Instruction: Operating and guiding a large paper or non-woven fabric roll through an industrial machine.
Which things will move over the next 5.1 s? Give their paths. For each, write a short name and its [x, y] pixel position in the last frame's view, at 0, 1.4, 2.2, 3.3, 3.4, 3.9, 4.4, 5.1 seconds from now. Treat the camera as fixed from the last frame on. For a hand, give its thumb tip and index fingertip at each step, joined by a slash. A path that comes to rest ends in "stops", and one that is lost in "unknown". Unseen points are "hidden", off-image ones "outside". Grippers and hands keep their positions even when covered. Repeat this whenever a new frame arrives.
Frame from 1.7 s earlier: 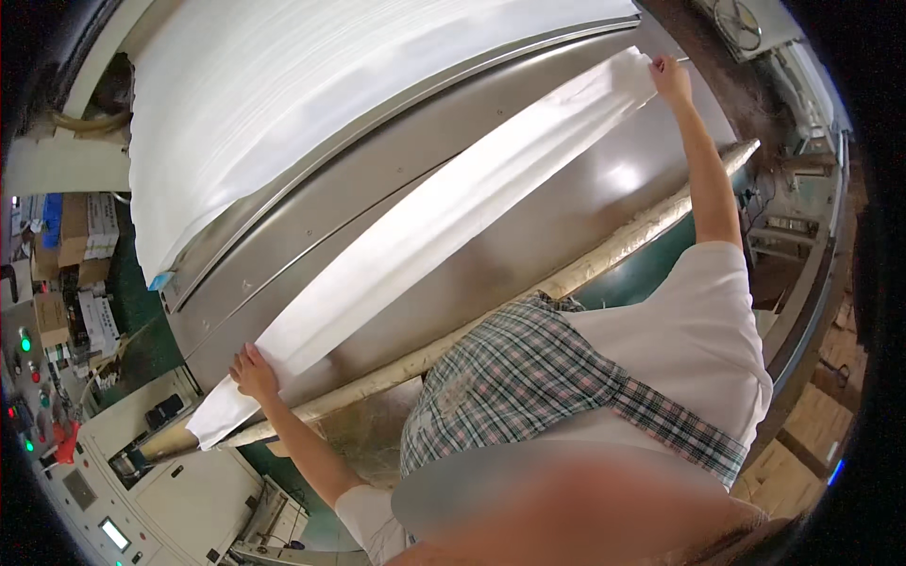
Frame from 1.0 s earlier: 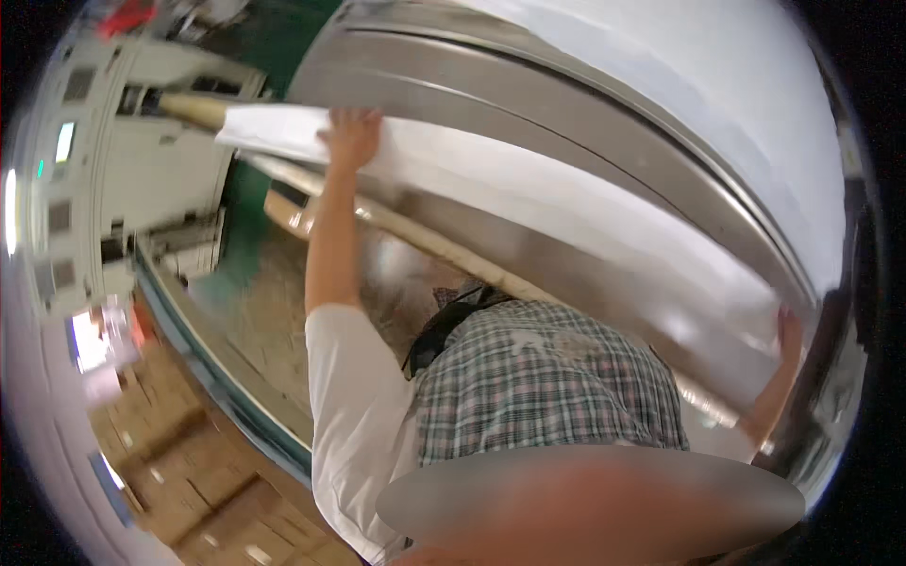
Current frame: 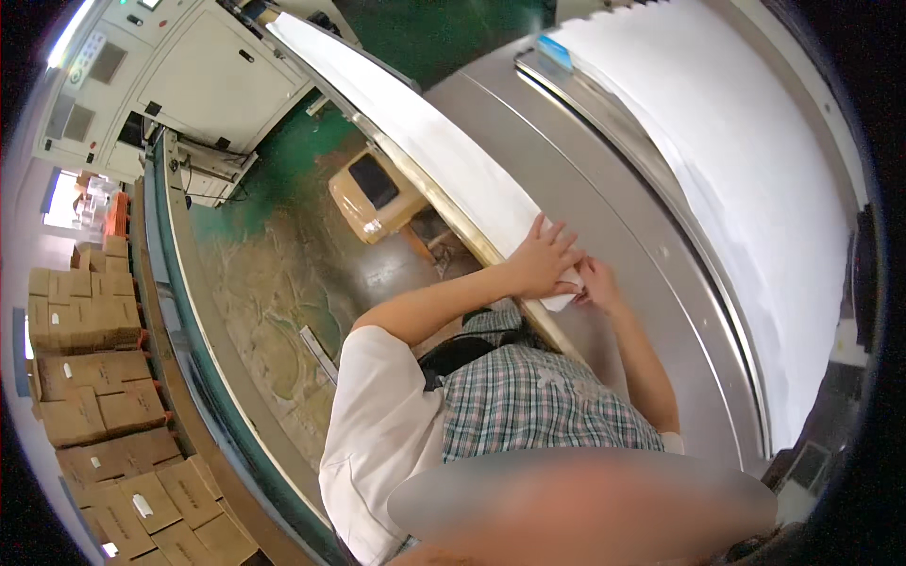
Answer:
long white folded tissue stack: [443, 153] outside outside outside outside outside hidden hidden
right hand: [576, 261]/[571, 268] [678, 323]/[689, 328] stops

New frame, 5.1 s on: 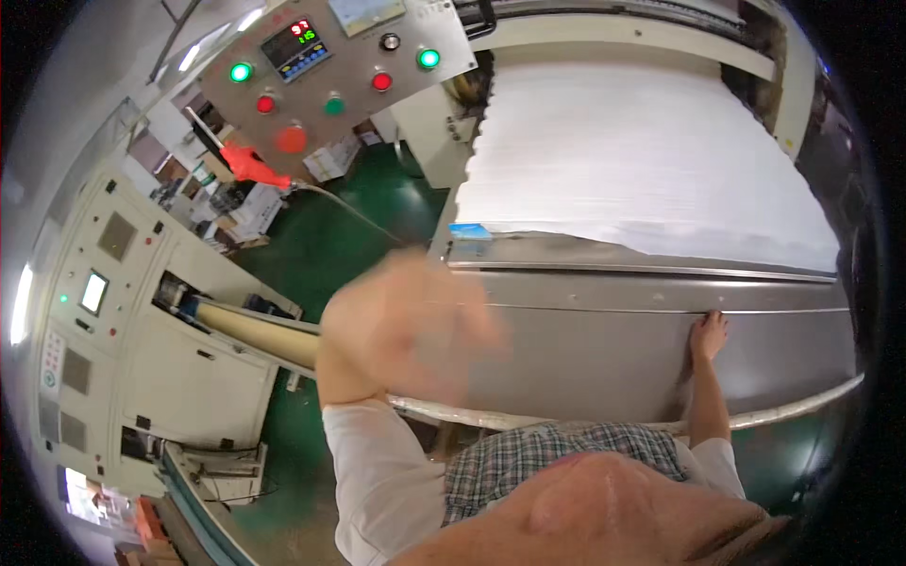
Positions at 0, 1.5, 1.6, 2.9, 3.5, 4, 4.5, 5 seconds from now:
left hand: [460, 335]/[473, 313] [413, 47]/[407, 35] [412, 47]/[408, 35] [412, 44]/[393, 33] [415, 38]/[399, 33] [417, 42]/[407, 35] stops

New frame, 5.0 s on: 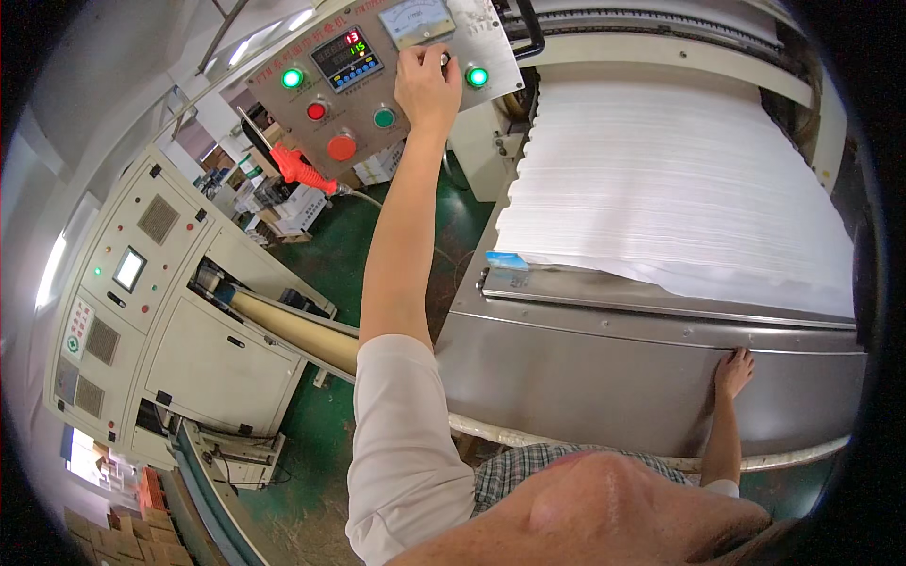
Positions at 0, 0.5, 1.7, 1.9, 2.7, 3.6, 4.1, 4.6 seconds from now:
long white folded tissue stack: hidden hidden hidden [642, 265] [669, 285] [739, 298] [757, 280] [734, 410]
left hand: [454, 60]/[446, 52] [454, 60]/[447, 51] [490, 231]/[498, 233] [493, 233]/[500, 238] [583, 288]/[583, 252] [518, 299]/[524, 265] [512, 264]/[518, 233] [481, 372]/[486, 345]
right hand: [733, 356]/[741, 350] [734, 360]/[742, 352] [743, 368]/[749, 359] [742, 369]/[752, 361] [593, 265]/[593, 255] [845, 314]/[843, 288] unknown

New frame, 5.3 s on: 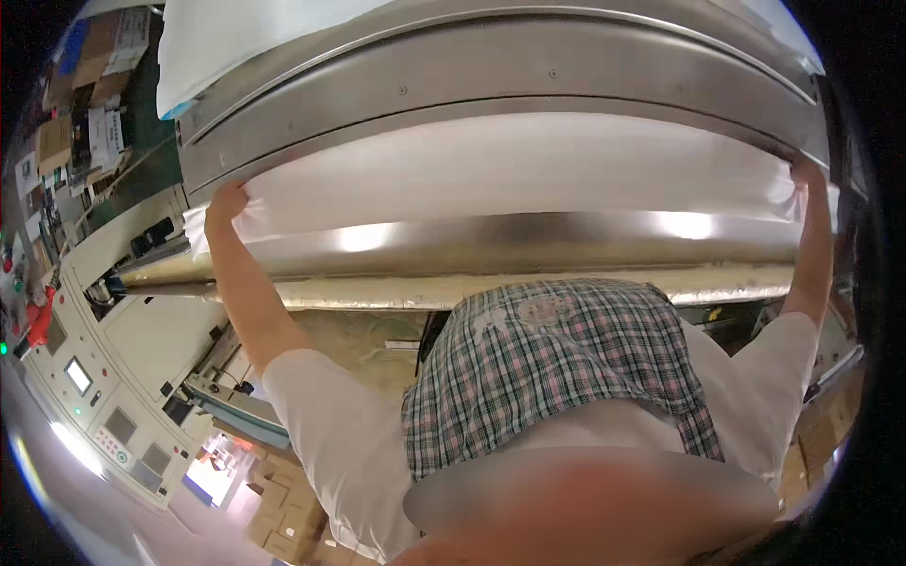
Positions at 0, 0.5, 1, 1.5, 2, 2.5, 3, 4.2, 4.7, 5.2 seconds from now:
long white folded tissue stack: [531, 164] [470, 149] [371, 166] [342, 194] [374, 200] [523, 184] [591, 193] [287, 311] [137, 342] [83, 284]
left hand: [237, 197]/[243, 178] [294, 227]/[292, 214] [283, 202]/[268, 194] [259, 190]/[255, 182] [259, 163]/[253, 166] [243, 210]/[241, 213] [300, 184]/[282, 177] [321, 261]/[318, 245] [278, 257]/[278, 247] [171, 92]/[178, 86]
right hand: [788, 159]/[781, 137] [690, 95]/[682, 79] [365, 218]/[349, 219] [364, 210]/[346, 207] [386, 207]/[360, 200] [660, 186]/[661, 164] [794, 145]/[797, 142] [453, 217]/[473, 197] [394, 108]/[399, 98] [428, 98]/[434, 95]

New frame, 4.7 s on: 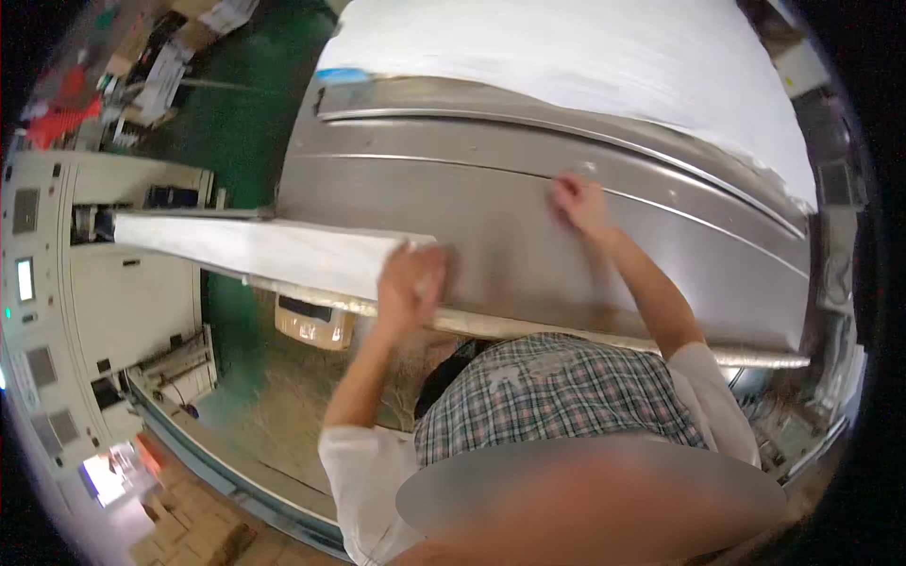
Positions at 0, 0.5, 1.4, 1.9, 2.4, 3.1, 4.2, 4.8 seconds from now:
long white folded tissue stack: [255, 248] [148, 142] [148, 142] [148, 142] [148, 142] [148, 142] hidden hidden
long white folded tissue stack: hidden hidden [536, 83] [529, 80] [526, 79] [518, 83] [621, 128] [641, 136]
left hand: [433, 269]/[441, 258] [323, 64]/[326, 65] [334, 60]/[339, 67] [332, 59]/[336, 66] [332, 60]/[337, 62] [403, 64]/[390, 65] [391, 123]/[386, 81] [347, 124]/[350, 90]
right hand: [558, 187]/[557, 182] [577, 191]/[579, 190] [579, 190]/[582, 189] [578, 191]/[581, 189] [578, 193]/[580, 190] [575, 192]/[578, 188] [747, 198]/[741, 153] [776, 211]/[778, 183]

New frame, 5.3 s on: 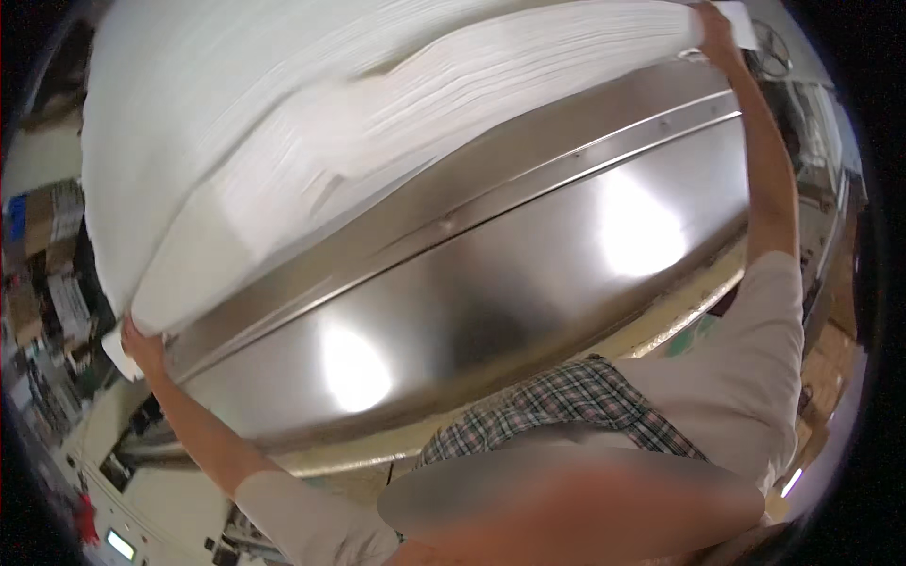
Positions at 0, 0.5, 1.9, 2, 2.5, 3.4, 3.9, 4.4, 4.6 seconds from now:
long white folded tissue stack: [389, 127] [426, 305] [425, 322] [425, 322] [371, 335] [407, 331] [454, 287] [478, 241] [484, 267]
left hand: [153, 329]/[129, 313] [161, 414]/[137, 408] [269, 427]/[266, 414] [294, 423]/[292, 411] [262, 397]/[244, 391] [249, 379]/[248, 372] [242, 381]/[234, 377] [268, 374]/[249, 366] [270, 370]/[253, 363]
right hand: [682, 36]/[690, 1] [780, 119]/[780, 96] [639, 123]/[626, 101] [601, 164]/[586, 139] [395, 393]/[387, 402] [460, 345]/[427, 336] [629, 203]/[617, 173] [750, 123]/[754, 124] [708, 112]/[706, 111]

